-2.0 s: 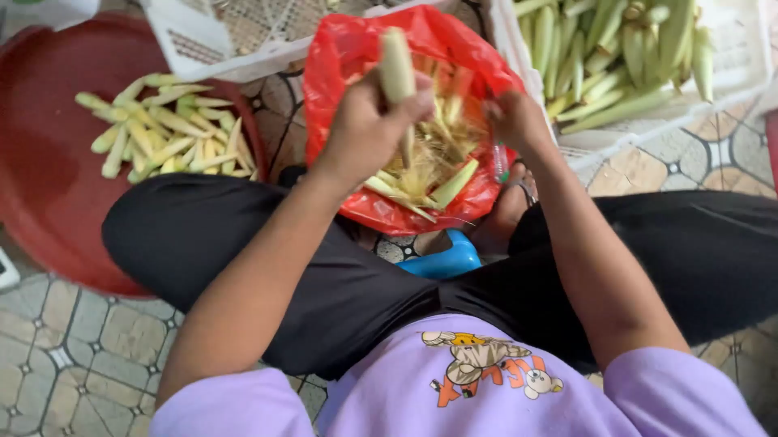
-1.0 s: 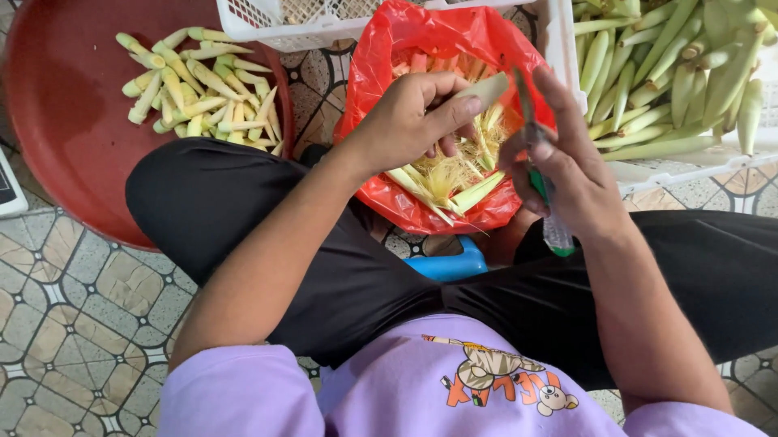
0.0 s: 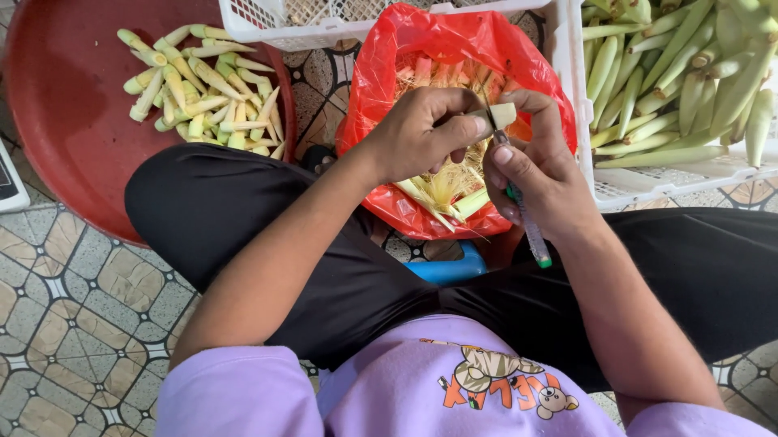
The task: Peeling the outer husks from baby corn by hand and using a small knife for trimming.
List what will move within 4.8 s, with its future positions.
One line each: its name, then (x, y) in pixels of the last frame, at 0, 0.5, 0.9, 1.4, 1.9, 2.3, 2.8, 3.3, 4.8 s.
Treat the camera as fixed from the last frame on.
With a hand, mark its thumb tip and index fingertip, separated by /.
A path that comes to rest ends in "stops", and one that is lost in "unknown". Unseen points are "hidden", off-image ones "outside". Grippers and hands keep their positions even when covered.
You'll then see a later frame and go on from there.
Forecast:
pale baby corn ear: (481, 121) (461, 144) (435, 118) (441, 103) (453, 94) (453, 95) (454, 80) (446, 76) (429, 43)
utility knife with clear and green handle: (515, 189) (523, 200) (514, 181) (484, 191) (476, 184) (480, 176) (479, 170) (476, 166) (465, 177)
left hand: (484, 122)/(484, 137) (477, 128)/(478, 158) (450, 113)/(473, 93) (438, 88)/(446, 127) (446, 93)/(423, 119) (458, 110)/(470, 78) (456, 96)/(457, 45) (455, 80)/(434, 96) (432, 37)/(430, 2)
right hand: (499, 150)/(501, 109) (500, 140)/(514, 111) (520, 150)/(512, 78) (490, 158)/(492, 82) (481, 148)/(489, 78) (487, 138)/(498, 74) (486, 130)/(502, 60) (479, 128)/(496, 56) (458, 127)/(449, 80)

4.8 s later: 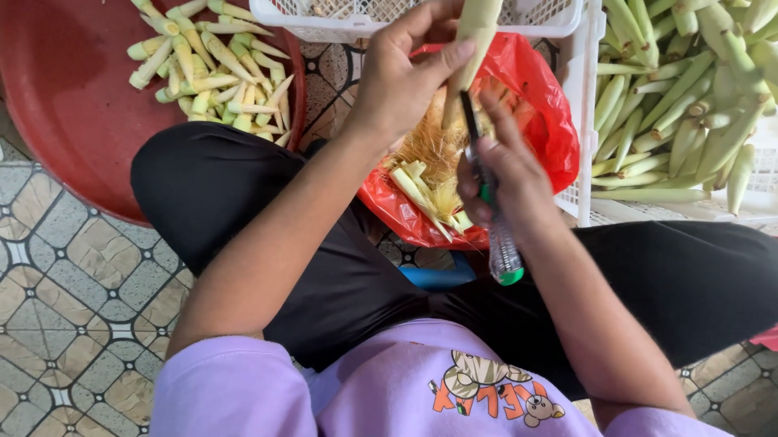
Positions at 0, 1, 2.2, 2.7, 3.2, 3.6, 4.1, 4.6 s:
pale baby corn ear: (468, 55) (471, 47) (502, 115) (505, 120) (497, 113) (473, 86) (526, 116) (506, 141)
utility knife with clear and green handle: (486, 188) (502, 190) (535, 195) stops
left hand: (471, 49)/(476, 15) (468, 53)/(477, 18) (510, 133)/(509, 100) (492, 121)/(496, 72) (493, 96)/(501, 64) (463, 54)/(460, 30) (524, 172)/(516, 59) (482, 127)/(465, 144)
right hand: (485, 139)/(479, 93) (496, 137)/(491, 83) (504, 140)/(515, 128) (501, 134)/(521, 119) (494, 144)/(516, 116) (508, 176)/(511, 156) (534, 114)/(544, 91) (506, 136)/(502, 112)

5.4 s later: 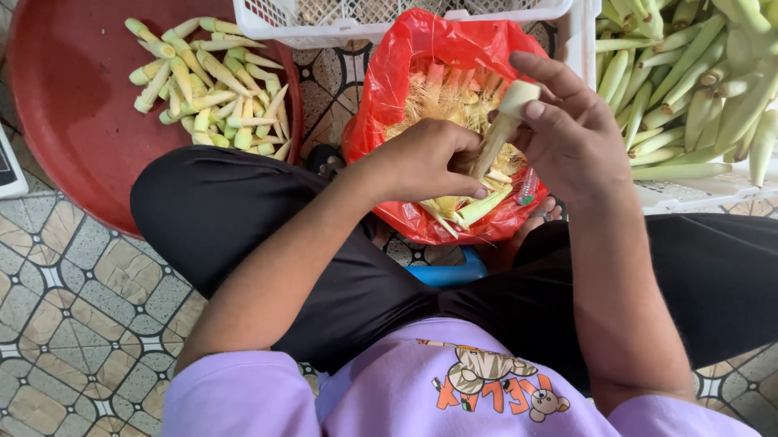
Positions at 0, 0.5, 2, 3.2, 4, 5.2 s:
pale baby corn ear: (501, 129) (483, 142) (481, 115) hidden hidden hidden
left hand: (484, 197)/(461, 181) (455, 140)/(449, 166) (472, 77)/(472, 80) (278, 76)/(277, 82) (428, 201)/(417, 206) (501, 195)/(521, 154)
right hand: (527, 108)/(516, 64) (487, 151)/(477, 136) (495, 152)/(498, 128) (504, 142)/(498, 157) (518, 123)/(517, 113) (642, 119)/(657, 97)

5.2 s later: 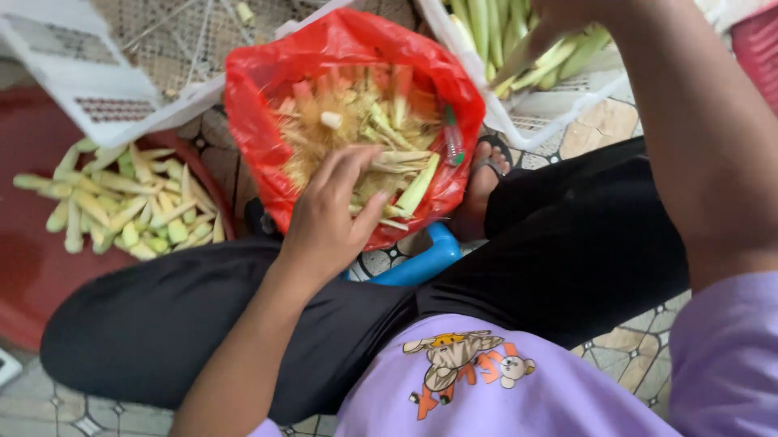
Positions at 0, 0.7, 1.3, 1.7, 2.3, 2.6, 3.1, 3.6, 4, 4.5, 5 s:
utility knife with clear and green handle: (452, 136) (457, 141) (438, 178) (392, 234) (372, 215) (372, 213) (389, 193) (361, 220) (363, 216) (366, 213) (360, 211)
green baby corn ear: (523, 58) (342, 180) (314, 164) (313, 160) (317, 157) (315, 156) (299, 155) (303, 154) (305, 146) (309, 143) (298, 144)
left hand: (387, 198)/(382, 151) (361, 214)/(347, 189) (335, 181)/(325, 158) (336, 171)/(316, 132) (343, 161)/(316, 124) (337, 158)/(320, 133) (320, 174)/(306, 121) (290, 166)/(298, 174) (293, 152)/(291, 178) (320, 158)/(305, 113) (315, 147)/(295, 124)
right hand: (495, 49)/(504, 18) (446, 111)/(456, 100) (430, 148)/(401, 104) (381, 204)/(351, 130) (355, 184)/(339, 132) (347, 171)/(332, 129) (366, 150)/(357, 106) (354, 180)/(328, 113) (353, 175)/(334, 110) (354, 165)/(341, 102) (349, 159)/(340, 90)

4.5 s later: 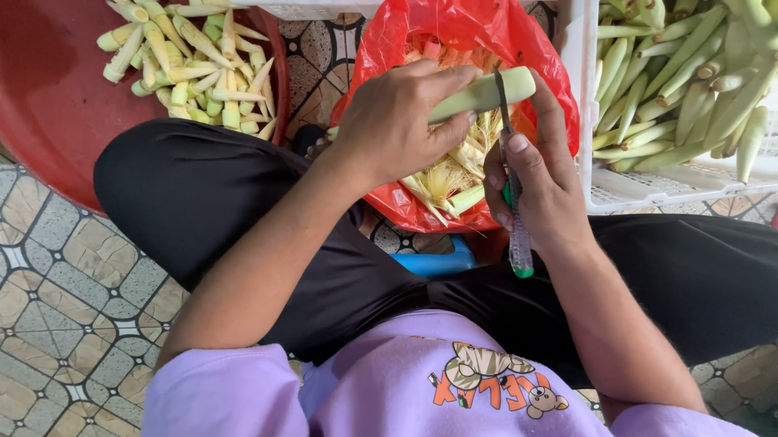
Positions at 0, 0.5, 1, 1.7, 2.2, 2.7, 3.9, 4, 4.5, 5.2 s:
utility knife with clear and green handle: (512, 182) (507, 177) (504, 174) (506, 171) (512, 172) (508, 178) (524, 174) (511, 176) (521, 214) (521, 200)
green baby corn ear: (464, 97) (456, 93) (460, 88) (458, 87) (447, 60) (466, 60) (471, 49) (467, 45) (447, 54) (498, 106)
left hand: (469, 115)/(477, 69) (469, 104)/(468, 73) (466, 107)/(464, 72) (474, 103)/(479, 65) (454, 73)/(460, 11) (471, 64)/(473, 7) (464, 54)/(481, 7) (462, 54)/(480, 6) outside (518, 127)/(507, 79)
right hand: (512, 136)/(524, 76) (508, 128)/(529, 66) (507, 128)/(537, 57) (512, 128)/(543, 59) (517, 134)/(531, 62) (506, 130)/(501, 65) (523, 118)/(498, 54) (510, 126)/(484, 68) (492, 144)/(496, 137) (491, 140)/(502, 113)

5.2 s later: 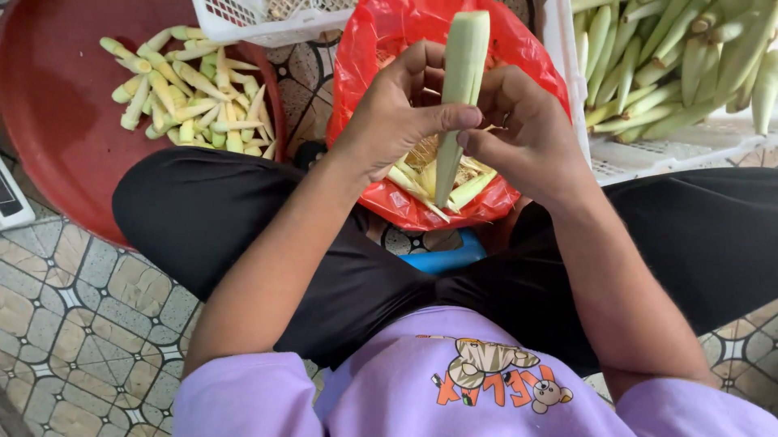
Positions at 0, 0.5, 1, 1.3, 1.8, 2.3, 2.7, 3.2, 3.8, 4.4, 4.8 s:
green baby corn ear: (459, 100) (460, 79) (429, 85) (433, 75) (360, 40) (438, 91) (441, 95) (469, 74) (452, 101) hidden hidden
left hand: (477, 117)/(462, 72) (441, 94)/(452, 63) (439, 72)/(422, 43) (416, 61)/(416, 22) (330, 5)/outside (421, 59)/(424, 24) (406, 55)/(408, 56) (383, 48)/(378, 48) (432, 112)/(430, 63) unknown
right hand: (461, 133)/(467, 105) (480, 108)/(469, 64) (444, 133)/(471, 79) (468, 110)/(480, 77) (472, 153)/(463, 140) (440, 130)/(436, 117) (440, 130)/(435, 119) (481, 103)/(474, 109) (473, 116)/(465, 130) (454, 120)/(444, 136) (457, 129)/(469, 137)

